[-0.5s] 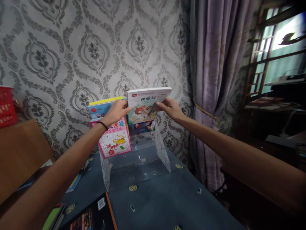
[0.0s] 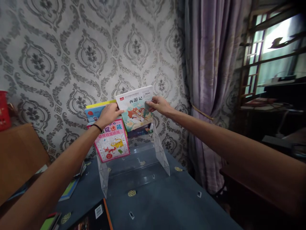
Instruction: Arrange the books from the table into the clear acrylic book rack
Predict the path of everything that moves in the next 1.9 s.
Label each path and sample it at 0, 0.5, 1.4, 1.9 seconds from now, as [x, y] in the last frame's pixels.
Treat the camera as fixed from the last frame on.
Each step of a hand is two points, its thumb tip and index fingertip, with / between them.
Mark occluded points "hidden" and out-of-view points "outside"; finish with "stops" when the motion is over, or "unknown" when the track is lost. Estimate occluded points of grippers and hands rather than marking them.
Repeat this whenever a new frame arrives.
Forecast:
white Journey to the West book: [136, 109] [136, 110] [138, 118] [138, 118]
left hand: [123, 111]/[121, 112] [120, 108]/[121, 108] [114, 101]/[115, 101] [124, 105]/[124, 103]
right hand: [144, 102]/[148, 104] [143, 103]/[149, 106] [147, 109]/[147, 106] [147, 106]/[146, 110]

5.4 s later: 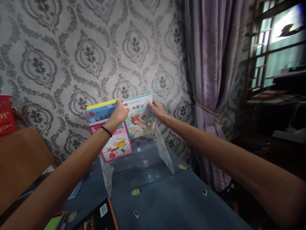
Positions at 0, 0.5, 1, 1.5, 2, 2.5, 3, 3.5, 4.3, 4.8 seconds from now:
cream and green Three Kingdoms book: [49, 170] [49, 170] [49, 170] [49, 170] [49, 170] [49, 170] [49, 170] [49, 170] [38, 189] [13, 197]
left hand: [127, 109]/[124, 100] [130, 109]/[126, 101] [122, 107]/[122, 102] [95, 116]/[99, 114] [86, 123]/[88, 118] unknown

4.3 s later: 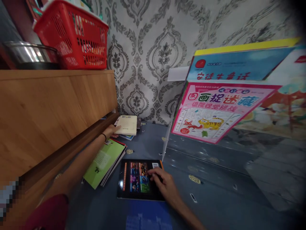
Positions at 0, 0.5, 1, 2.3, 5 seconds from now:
cream and green Three Kingdoms book: [126, 125] [124, 123] [141, 133] [130, 151] [171, 219]
left hand: [121, 126]/[119, 131] [120, 126]/[119, 124] [138, 144]/[136, 136] [114, 122]/[119, 129] outside/[187, 202]
right hand: [152, 172]/[147, 174] [134, 128]/[131, 131] [144, 133]/[144, 132] [147, 149]/[144, 147] [180, 205]/[169, 178]

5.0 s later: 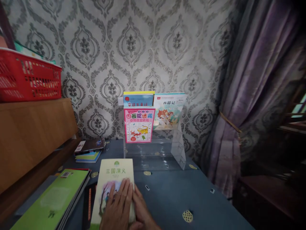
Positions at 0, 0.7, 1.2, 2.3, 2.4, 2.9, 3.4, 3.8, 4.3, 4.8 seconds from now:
cream and green Three Kingdoms book: [115, 192] [133, 178] [137, 182] [147, 115] [150, 113] [172, 112] [174, 113] [171, 123] stops
left hand: [139, 215]/[133, 185] [119, 180]/[120, 175] [122, 181]/[123, 178] [133, 118]/[134, 118] [136, 117]/[137, 117] [156, 117]/[157, 118] [159, 117]/[160, 119] [156, 124]/[157, 121] [155, 126]/[156, 125] [155, 130]/[157, 129]
right hand: [129, 189]/[124, 176] [145, 171]/[138, 166] [147, 174]/[140, 170] [154, 119]/[152, 118] [157, 116]/[155, 116] [180, 115]/[176, 115] [182, 115]/[178, 115] [179, 123]/[178, 124] [182, 127]/[181, 125] [182, 127]/[180, 124]

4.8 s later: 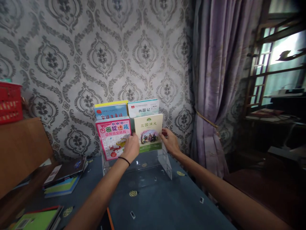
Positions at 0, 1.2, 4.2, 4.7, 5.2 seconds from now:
black and orange lion book: [107, 220] outside outside outside outside
left hand: [133, 142]/[136, 140] outside outside outside outside/[46, 225]

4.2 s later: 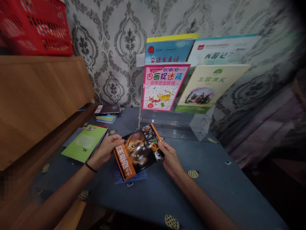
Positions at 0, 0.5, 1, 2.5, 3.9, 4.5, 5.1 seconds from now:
black and orange lion book: [139, 151] [138, 149] [135, 161] hidden [128, 157] [129, 149] [127, 155]
thin blue booklet: [129, 177] [129, 177] [129, 177] [129, 177] [109, 158] [112, 164] hidden
left hand: [126, 142]/[121, 144] [125, 146]/[127, 144] [107, 137]/[106, 134] [95, 142]/[93, 141] [118, 136]/[117, 134] [123, 132]/[120, 127] [116, 121]/[115, 117]
right hand: [157, 143]/[153, 144] [152, 149]/[151, 150] [144, 151]/[142, 149] unknown

